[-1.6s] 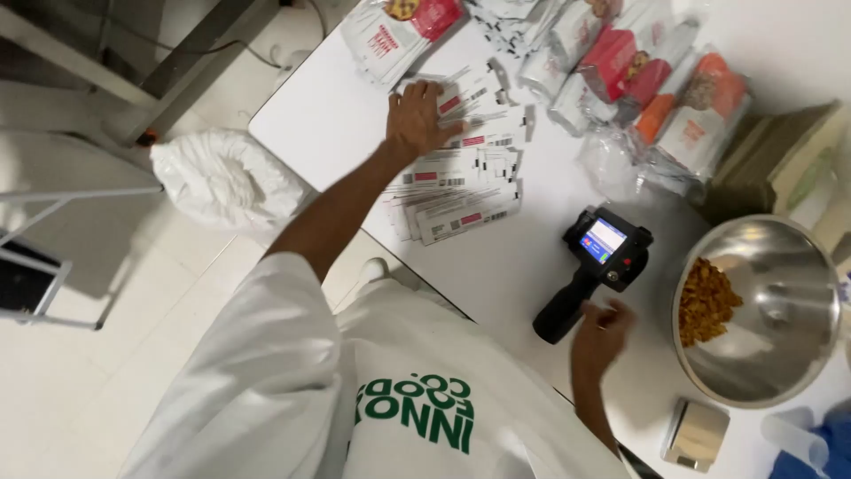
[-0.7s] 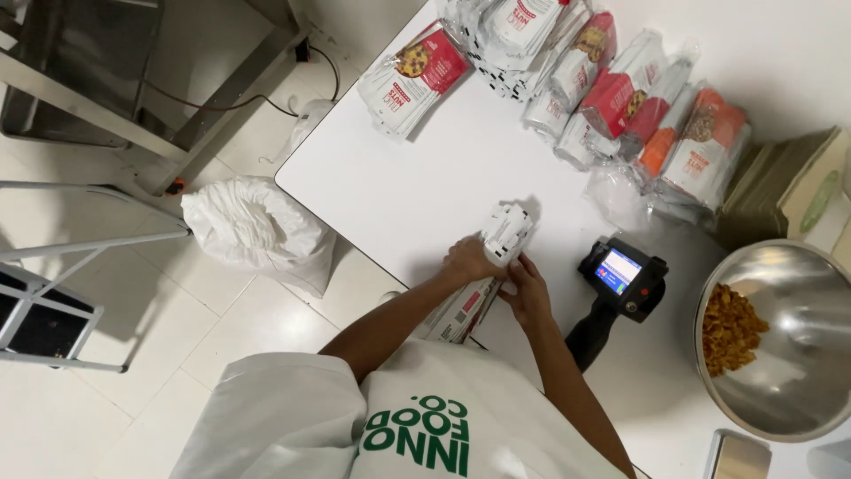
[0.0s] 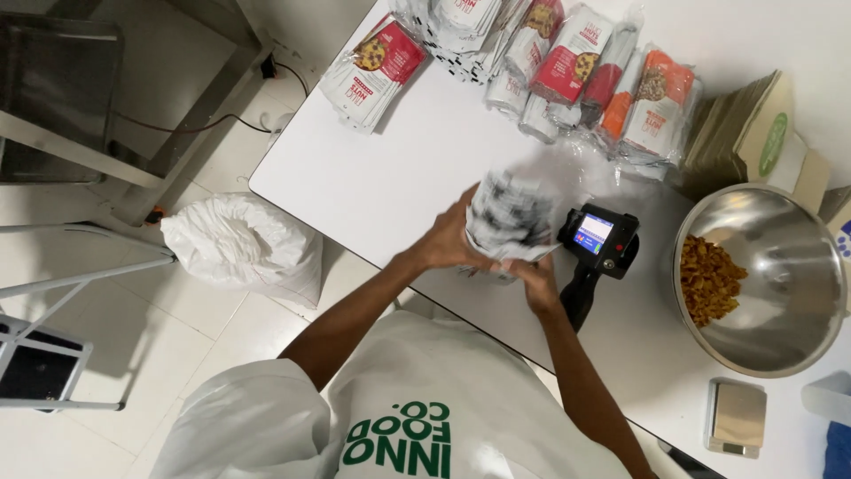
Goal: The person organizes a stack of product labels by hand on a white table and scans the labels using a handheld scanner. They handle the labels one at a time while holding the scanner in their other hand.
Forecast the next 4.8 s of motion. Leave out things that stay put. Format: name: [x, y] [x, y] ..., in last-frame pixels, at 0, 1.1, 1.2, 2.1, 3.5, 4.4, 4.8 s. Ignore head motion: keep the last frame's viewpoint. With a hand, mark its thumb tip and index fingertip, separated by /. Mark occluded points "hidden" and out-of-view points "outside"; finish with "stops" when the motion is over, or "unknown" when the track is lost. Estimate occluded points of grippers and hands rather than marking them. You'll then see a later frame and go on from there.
stack of red and white product labels: [509, 229] [493, 290] [497, 283] [519, 266] [499, 282] [475, 276] [477, 278]
clear plastic bag: [598, 170] [598, 170] [598, 170] [581, 167] [462, 219] [460, 223] [466, 214]
left hand: [507, 267]/[489, 179] [523, 162]/[549, 197] [475, 159]/[498, 164] [588, 154]/[546, 166] [457, 221]/[458, 214] [446, 216]/[457, 218] [443, 231]/[449, 214]
right hand: [505, 259]/[525, 217] [525, 269]/[513, 268] [531, 265]/[519, 263] [517, 238]/[525, 236] [476, 276]/[474, 257] [447, 290]/[451, 256] [453, 290]/[468, 221]

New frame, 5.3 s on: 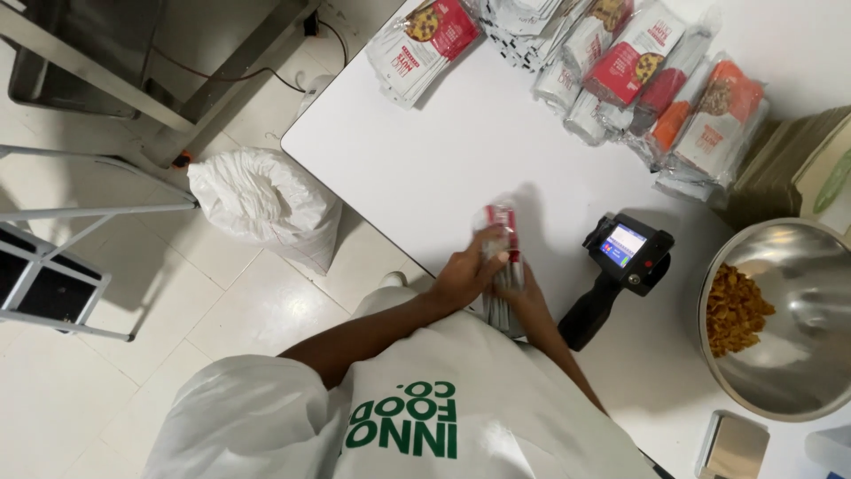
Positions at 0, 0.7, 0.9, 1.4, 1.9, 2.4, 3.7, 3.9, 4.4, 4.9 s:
stack of red and white product labels: [501, 259] [470, 62] [450, 93] stops
stack of red and white product labels: [669, 80] [668, 75] [675, 79] [596, 116] [461, 292] [478, 315] [491, 239] [495, 240] [535, 254] [523, 253]
black handheld scanner: [620, 263] [620, 263] [620, 263] [620, 263] [620, 263] [620, 263] [620, 263] [622, 268] [617, 301] [597, 290]
clear plastic bag: [497, 233] [473, 60] [458, 82] stops
clear plastic bag: [675, 69] [677, 57] [683, 62] [619, 85] [472, 289] [506, 330] [709, 215] stops
left hand: [509, 255]/[504, 230] [458, 100]/[435, 35] [463, 122]/[449, 82] [565, 150]/[543, 138] [481, 292]/[473, 262] [474, 274]/[459, 301] [475, 235]/[458, 229] [480, 237]/[459, 230] [507, 245]/[508, 227] [505, 247]/[507, 240]
right hand: [476, 277]/[507, 246] [627, 99]/[673, 100] [648, 104]/[672, 107] [590, 175]/[589, 181] [484, 331]/[481, 273] [481, 337]/[476, 312] [605, 297]/[625, 318] [580, 279]/[590, 280] [583, 322]/[590, 327] [576, 313]/[580, 322]

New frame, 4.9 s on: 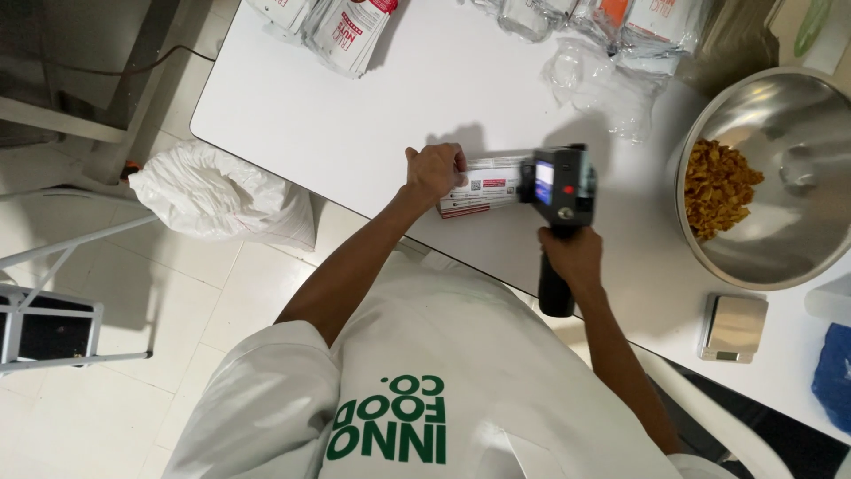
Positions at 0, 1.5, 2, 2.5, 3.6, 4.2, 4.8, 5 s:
black handheld scanner: [564, 204] [541, 201] [541, 201] [544, 201] [593, 198] [543, 203] [536, 204] [572, 202]
left hand: [461, 181]/[461, 173] [462, 193]/[457, 175] [466, 190]/[456, 167] [462, 181]/[452, 159] [452, 185]/[456, 177] [463, 188]/[460, 168] [463, 196]/[460, 172] [464, 192]/[463, 178]
right hand: [545, 233]/[551, 241] [526, 239]/[531, 246] [527, 240]/[532, 248] [527, 240]/[533, 247] [568, 235]/[574, 231] [524, 242]/[532, 245] [523, 244]/[528, 250] [551, 239]/[554, 245]

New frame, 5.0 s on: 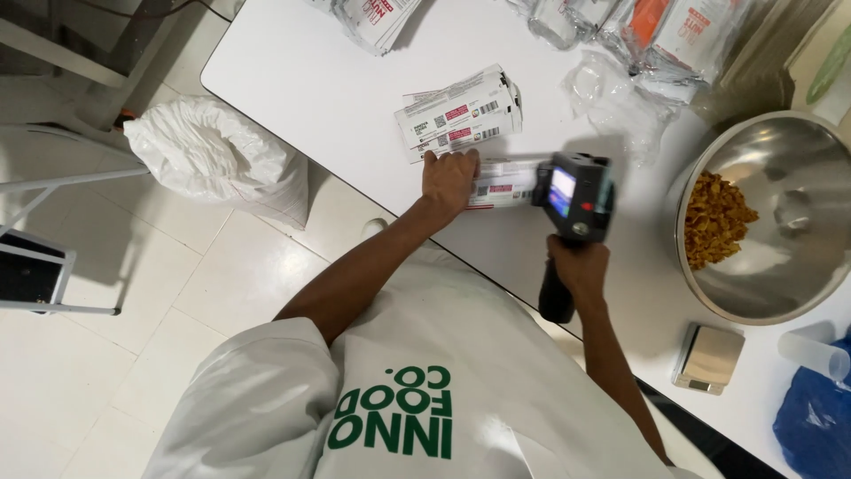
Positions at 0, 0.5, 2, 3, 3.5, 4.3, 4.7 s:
black handheld scanner: [576, 212] [572, 210] [541, 205] [538, 205] [541, 207] [565, 205] [584, 206]
left hand: [470, 188]/[471, 173] [465, 186]/[468, 175] [462, 187]/[465, 167] [466, 187]/[465, 161] [464, 191]/[466, 168] [443, 157]/[449, 132] [453, 172]/[456, 169]
right hand: [550, 245]/[552, 252] [551, 242]/[557, 250] [524, 241]/[530, 249] [522, 242]/[527, 248] [524, 244]/[529, 255] [536, 241]/[544, 254] [556, 240]/[562, 248]

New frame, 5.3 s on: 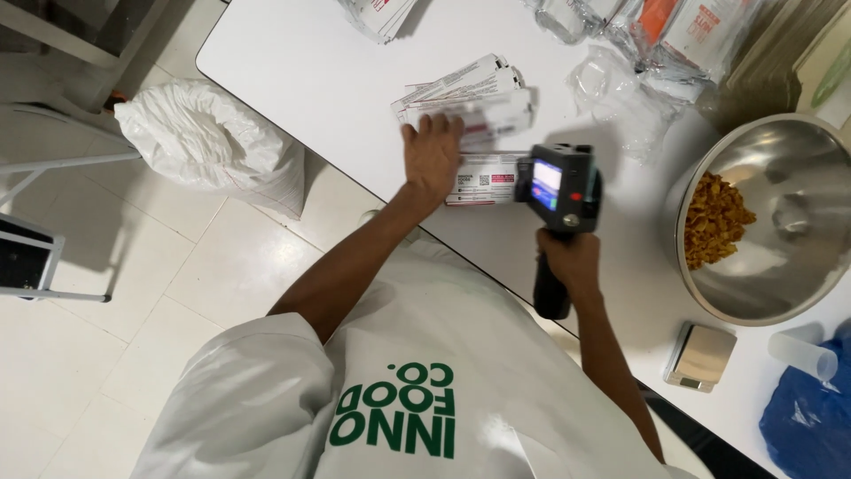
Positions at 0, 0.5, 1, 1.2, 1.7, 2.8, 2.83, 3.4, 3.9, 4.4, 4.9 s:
black handheld scanner: [562, 204] [568, 205] [562, 204] [547, 201] [545, 205] [564, 204] [570, 205] [582, 202] stops
left hand: [455, 161]/[456, 136] [458, 160]/[459, 133] [458, 162]/[457, 135] [466, 178]/[466, 159] [466, 185]/[469, 166] [463, 190]/[466, 176] [463, 188]/[466, 177] [465, 180]/[465, 169] [467, 182]/[468, 162] stops
right hand: [537, 239]/[542, 247] [540, 240]/[546, 245] [537, 240]/[542, 250] [534, 236]/[539, 240] [529, 244]/[532, 250] [544, 241]/[548, 247] [549, 241]/[552, 247] [557, 236]/[559, 244] [556, 235]/[560, 241] [550, 240]/[554, 245] [556, 240]/[563, 244]

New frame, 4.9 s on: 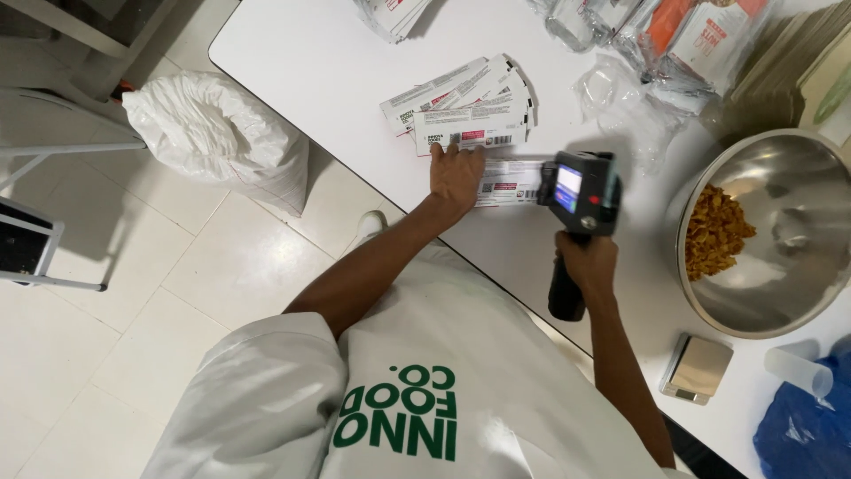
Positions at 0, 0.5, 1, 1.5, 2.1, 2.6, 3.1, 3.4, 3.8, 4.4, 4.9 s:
black handheld scanner: [582, 208] [571, 202] [561, 207] [556, 205] [580, 207] [574, 207] [566, 203] [547, 206] [596, 206] [580, 208] [583, 208]
left hand: [469, 182]/[475, 166] [466, 177]/[472, 160] [466, 181]/[471, 175] [462, 181]/[470, 171] [465, 181]/[472, 168] [462, 183]/[468, 170] [463, 182]/[472, 168] [474, 188]/[474, 159] [467, 178]/[472, 167] [455, 162]/[456, 137] [457, 155]/[457, 139]
right hand: [557, 243]/[564, 248] [555, 238]/[561, 240] [541, 244]/[545, 250] [536, 244]/[541, 248] [553, 242]/[557, 250] [551, 242]/[556, 250] [551, 239]/[556, 241] [531, 244]/[533, 248] [567, 237]/[571, 243] [554, 243]/[557, 251] [560, 243]/[563, 250]

